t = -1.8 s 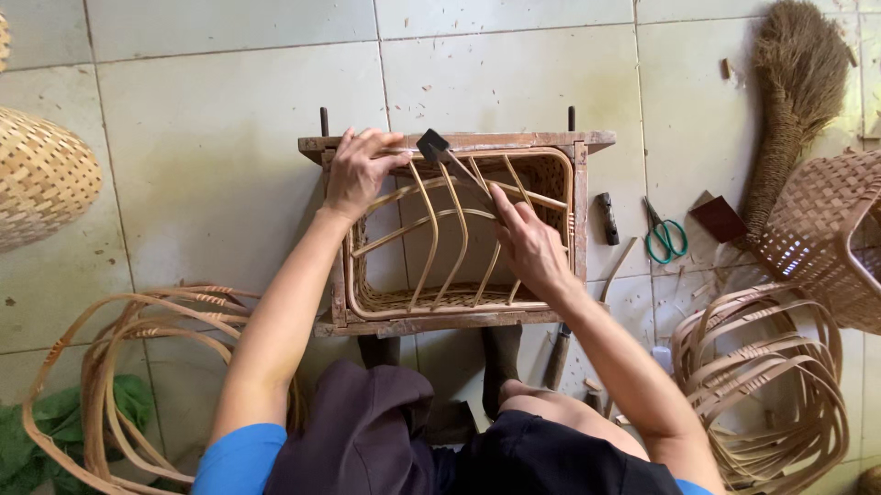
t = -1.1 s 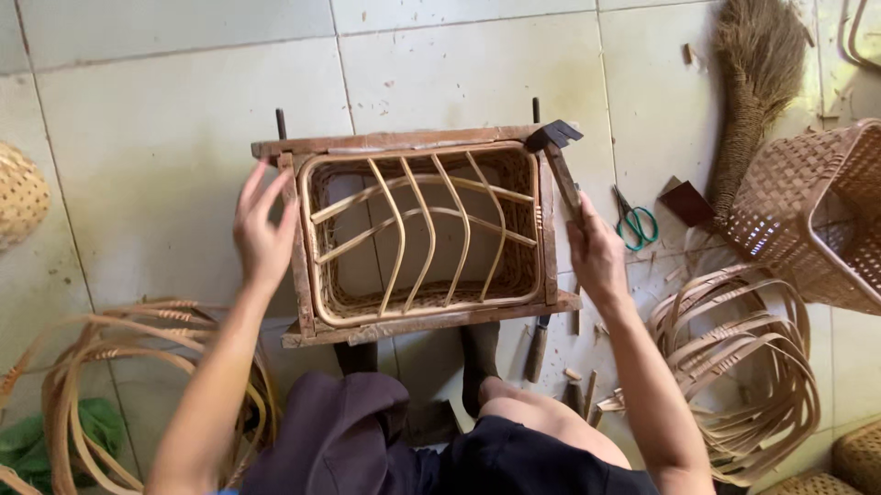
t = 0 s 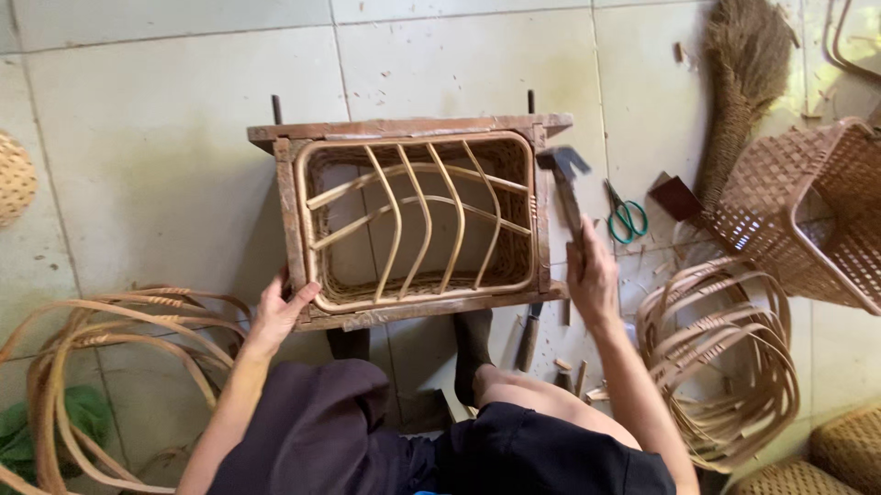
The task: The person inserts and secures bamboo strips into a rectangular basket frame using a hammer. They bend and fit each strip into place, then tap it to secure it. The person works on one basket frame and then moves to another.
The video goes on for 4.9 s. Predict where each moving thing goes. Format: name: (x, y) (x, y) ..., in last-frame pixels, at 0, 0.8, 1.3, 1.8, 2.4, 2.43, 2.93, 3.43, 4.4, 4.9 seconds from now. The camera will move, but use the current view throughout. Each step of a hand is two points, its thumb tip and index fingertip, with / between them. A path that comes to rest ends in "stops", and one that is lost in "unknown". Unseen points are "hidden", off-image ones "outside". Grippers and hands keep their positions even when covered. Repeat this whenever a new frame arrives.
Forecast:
claw hammer with wooden handle: (570, 203) (516, 324) (390, 306) (563, 217) (619, 262) (619, 262) (577, 273) (548, 256) (619, 126) outside
reddish wooden mold with braced basket: (417, 223) (424, 211) (437, 205) (434, 202) (406, 178) (398, 171) (145, 6) outside stops
left hand: (316, 286)/(300, 259) (287, 264)/(300, 263) (283, 257)/(306, 249) (455, 296)/(468, 264) (527, 269)/(546, 263) (518, 263)/(536, 257) (292, 126)/(307, 109) outside (213, 353)/(275, 310) unknown
right hand: (572, 245)/(585, 214) (542, 354)/(541, 325) (442, 319)/(416, 291) (558, 267)/(566, 239) (602, 305)/(614, 286) (601, 306)/(614, 287) (566, 309)/(582, 291) (544, 283)/(545, 269) (660, 162)/(635, 182) outside

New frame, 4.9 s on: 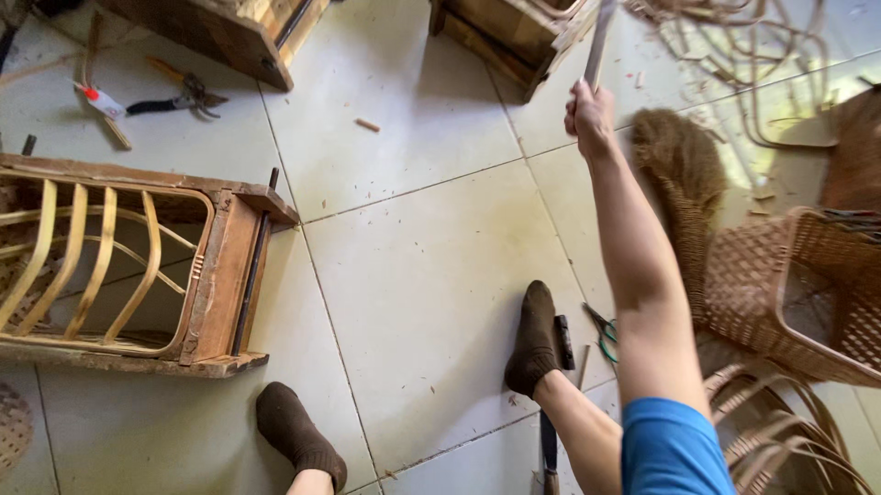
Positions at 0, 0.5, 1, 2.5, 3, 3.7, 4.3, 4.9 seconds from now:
claw hammer with wooden handle: (597, 48) (566, 87) (514, 298) (677, 354) (639, 359) (594, 332) stops
weathered pale wooden mold with basket: (512, 34) (509, 55) (503, 212) (414, 274) (421, 310) (426, 396) stops
large bunch of bent bamboo strips: hidden hidden (416, 289) (416, 289) (416, 289) (416, 289) (437, 349) (445, 333)
right hand: (579, 69)/(572, 86) (539, 127)/(536, 142) (502, 368)/(505, 374) (615, 344)/(594, 329) (591, 315)/(563, 304) (390, 421)/(395, 407) (375, 393)/(399, 376) (376, 372)/(392, 342)

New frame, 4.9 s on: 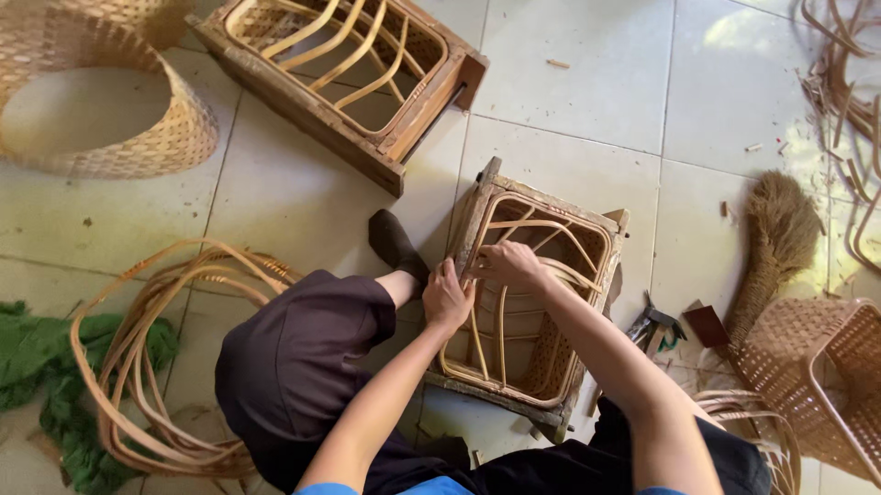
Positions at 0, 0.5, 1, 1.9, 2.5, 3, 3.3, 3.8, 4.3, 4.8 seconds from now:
weathered pale wooden mold with basket: (526, 300) (528, 304) (525, 295) (483, 253) (518, 279) (528, 300) (519, 305) stops
large bunch of bent bamboo strips: (537, 272) (558, 234) (563, 290) (569, 283) (573, 278) (562, 314) (563, 311) (509, 272) (518, 236) (466, 253)
left hand: (473, 279)/(450, 255) (469, 284)/(447, 260) (469, 275)/(452, 254) (457, 252)/(445, 233) (471, 268)/(453, 244) (468, 286)/(448, 265) (464, 279)/(440, 261) (461, 271)/(436, 261) (506, 274)/(493, 239) (474, 234)/(477, 230)
right hand: (466, 274)/(484, 261) (497, 225)/(501, 217) (547, 235)/(544, 230) (515, 187)/(511, 185) (554, 209)/(550, 214) (554, 239)/(550, 248) (534, 249)/(530, 257) (495, 213)/(490, 221) (498, 213)/(488, 216) (480, 263)/(485, 196)

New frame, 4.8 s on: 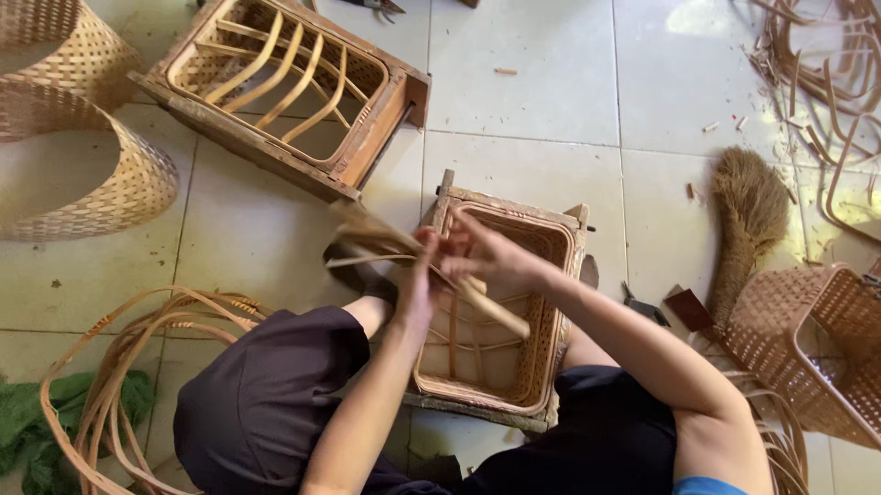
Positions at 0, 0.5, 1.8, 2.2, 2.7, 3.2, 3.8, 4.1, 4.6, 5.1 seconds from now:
large bunch of bent bamboo strips: (434, 264) (415, 205) hidden hidden hidden hidden hidden hidden hidden hidden
pair of long bamboo strips: (465, 344) (465, 344) (481, 326) (468, 304) (489, 267) (640, 365) (632, 343) stops
bunch of short bamboo strips: (485, 337) (485, 337) (485, 337) (485, 337) (485, 337) (485, 337) (485, 337) (486, 307) (477, 306) (487, 302)
left hand: (441, 244)/(445, 240) (401, 219)/(409, 208) (455, 281)/(431, 257) (444, 282)/(420, 259) (444, 263)/(422, 257) (442, 268)/(416, 259) (444, 260)/(419, 251) stops
right hand: (446, 272)/(446, 206) (434, 224)/(433, 213) (479, 264)/(483, 266) (459, 277)/(461, 281) (488, 280)/(478, 284) (574, 294)/(584, 282) (442, 338)/(444, 336) (444, 342)/(438, 338) (462, 320)/(456, 308) (467, 302)/(457, 285)

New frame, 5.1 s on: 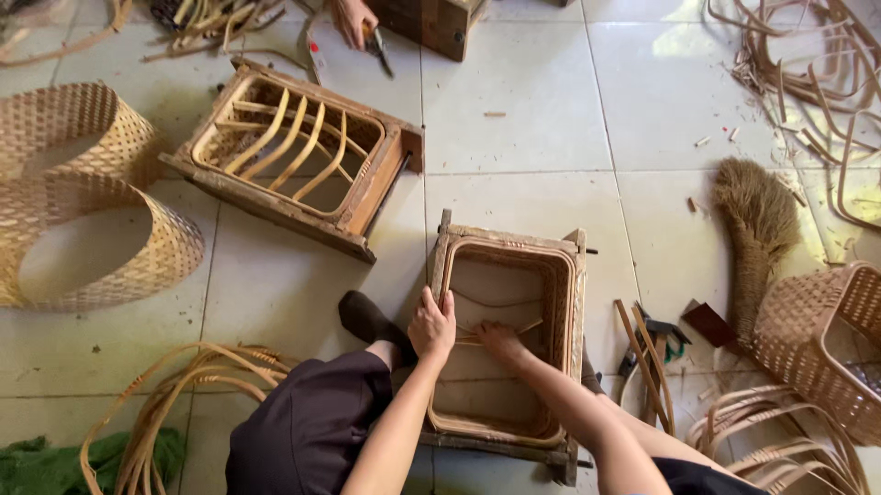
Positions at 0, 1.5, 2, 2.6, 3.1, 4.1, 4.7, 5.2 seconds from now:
weathered pale wooden mold with basket: (504, 341) (499, 348) (500, 348) (491, 342) (492, 339) (430, 324) (431, 370) (436, 383)
bunch of short bamboo strips: (496, 333) (509, 313) (516, 345) (622, 374) (667, 386) stops
thin rectangular bamboo hoop: hidden (499, 348) (499, 348) (490, 344) (489, 341) (676, 302) (690, 278) (690, 278)
left hand: (449, 290)/(426, 284) (452, 306)/(421, 294) (469, 314)/(439, 284) (564, 466)/(526, 446) (472, 366)/(444, 337) (415, 459)/(408, 453) (414, 422)/(433, 401) (421, 269)/(398, 266)
right hand: (479, 335)/(468, 319) (477, 310)/(473, 293) (510, 355)/(501, 347) (581, 322)/(569, 312) (530, 441)/(537, 429) (662, 370)/(667, 363) (615, 363)/(620, 344) (614, 367)/(623, 346)

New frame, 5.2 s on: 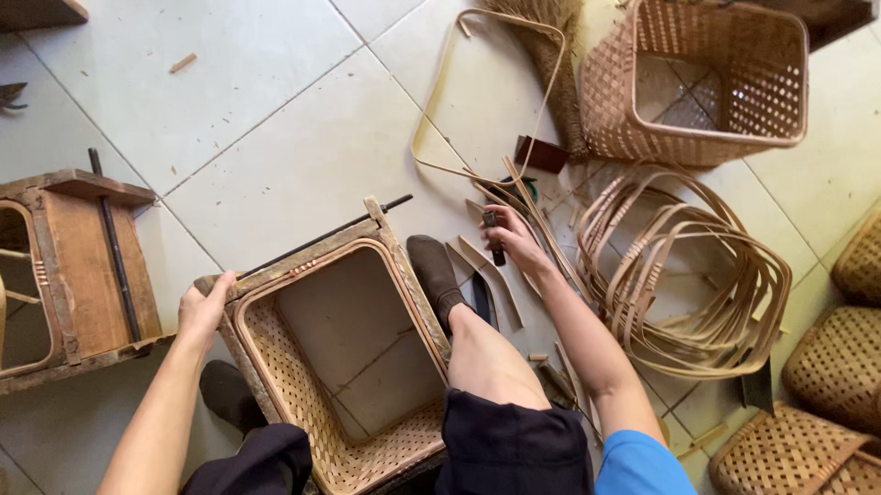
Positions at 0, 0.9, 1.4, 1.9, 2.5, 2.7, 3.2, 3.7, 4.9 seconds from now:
weathered pale wooden mold with basket: (344, 355) (344, 351) (346, 331) (363, 338) (367, 325) (374, 330) (354, 359) (349, 363) (341, 371)
black socket wrench: (494, 238) (425, 195) hidden hidden hidden hidden hidden hidden hidden
left hand: (235, 273)/(217, 282) (240, 278)/(235, 290) (250, 277)/(248, 293) (256, 265)/(262, 281) (261, 256)/(259, 275) (257, 259)/(251, 272) (240, 280)/(218, 272) (231, 291)/(211, 281) (224, 293)/(213, 288)
right hand: (481, 228)/(479, 202) (376, 212)/(386, 207) (392, 231)/(400, 219) (396, 217)/(386, 188) (406, 228)/(392, 191) (413, 208)/(395, 184) (398, 194)/(390, 183) (394, 203)/(386, 192) (392, 205)/(386, 203)

